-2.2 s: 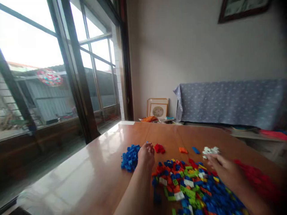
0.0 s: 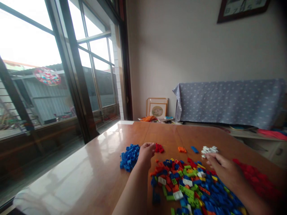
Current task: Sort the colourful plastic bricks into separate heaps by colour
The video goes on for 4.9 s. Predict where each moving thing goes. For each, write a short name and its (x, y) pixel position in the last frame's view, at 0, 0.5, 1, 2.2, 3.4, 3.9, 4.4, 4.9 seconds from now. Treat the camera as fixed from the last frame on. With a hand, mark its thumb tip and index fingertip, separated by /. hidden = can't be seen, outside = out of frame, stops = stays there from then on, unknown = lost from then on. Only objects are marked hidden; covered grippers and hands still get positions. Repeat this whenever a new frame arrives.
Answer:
left hand: (155, 145)/(153, 146) (138, 145)/(141, 142) (150, 143)/(152, 144) (163, 165)/(166, 163) (184, 178)/(190, 177) (179, 172)/(186, 172) (183, 174)/(187, 173) (183, 176)/(189, 175)

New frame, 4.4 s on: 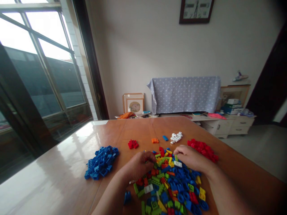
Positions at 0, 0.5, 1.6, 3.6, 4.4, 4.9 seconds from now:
light blue long brick: hidden hidden (171, 144) (170, 145) (165, 138) hidden
left hand: (152, 166)/(156, 164) (152, 168)/(157, 166) (139, 148)/(142, 147) (139, 149)/(142, 148) (138, 148)/(141, 147) (137, 148)/(140, 147)
right hand: (178, 155)/(175, 156) (174, 169)/(168, 166) (179, 143)/(178, 143) (172, 145)/(173, 146) (162, 135)/(164, 134) (162, 137)/(163, 137)

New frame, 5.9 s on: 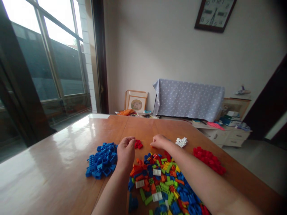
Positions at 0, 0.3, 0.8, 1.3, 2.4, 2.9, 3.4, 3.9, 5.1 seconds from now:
left hand: (136, 140)/(135, 139) (134, 140)/(134, 139) (139, 141)/(138, 140) (147, 146)/(147, 146) (151, 160)/(150, 160) (150, 163)/(150, 162) (144, 149)/(143, 149) (130, 148)/(131, 147) (132, 152)/(134, 155)
right hand: (152, 146)/(155, 147) (153, 141)/(157, 143) (180, 147)/(184, 152) (183, 165)/(185, 165) (172, 162)/(172, 162) (170, 158)/(170, 158) (167, 154)/(166, 155) (169, 153)/(169, 156) (169, 155)/(168, 157)

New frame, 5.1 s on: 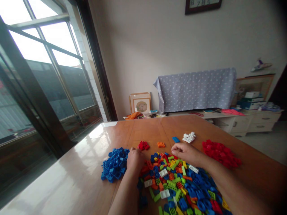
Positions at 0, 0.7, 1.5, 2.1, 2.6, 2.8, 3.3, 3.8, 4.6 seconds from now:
left hand: (139, 154)/(142, 157) (138, 152)/(136, 145) (148, 153)/(152, 148) (156, 161)/(163, 155) (157, 162)/(164, 157) (157, 161)/(163, 159) (158, 162)/(160, 159) (163, 161)/(164, 159) (138, 148)/(139, 149)
right hand: (173, 153)/(173, 154) (173, 152)/(173, 154) (170, 157)/(167, 157) (166, 164)/(165, 165) (168, 161)/(163, 154) (169, 162)/(162, 157) (169, 164)/(164, 161) (169, 160)/(166, 161) (168, 155)/(165, 153)

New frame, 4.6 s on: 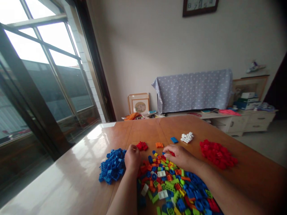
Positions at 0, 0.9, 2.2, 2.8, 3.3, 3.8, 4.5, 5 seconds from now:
left hand: (137, 149)/(138, 150) (137, 151)/(138, 146) (153, 156)/(156, 150) (155, 155)/(158, 149) (158, 155)/(159, 149) (162, 157)/(164, 152) (157, 153)/(158, 150) (165, 159)/(165, 151)
right hand: (166, 155)/(163, 154) (168, 153)/(165, 154) (169, 159)/(164, 154) (170, 153)/(164, 147) (172, 150)/(167, 145) (172, 156)/(166, 158) (176, 148)/(172, 147) (167, 158)/(162, 159)

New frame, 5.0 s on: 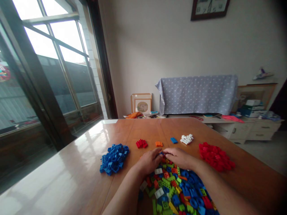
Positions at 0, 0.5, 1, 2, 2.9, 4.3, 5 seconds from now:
left hand: (163, 156)/(164, 150) (164, 154)/(168, 153) (155, 144)/(158, 145) (156, 156)/(155, 155) (153, 149)/(152, 153) (125, 170)/(124, 169) (105, 173)/(106, 172)
right hand: (165, 156)/(160, 156) (171, 156)/(166, 157) (180, 137)/(176, 137) (182, 147)/(182, 152) (183, 147)/(183, 152) (180, 151)/(177, 149) (152, 188)/(151, 178)

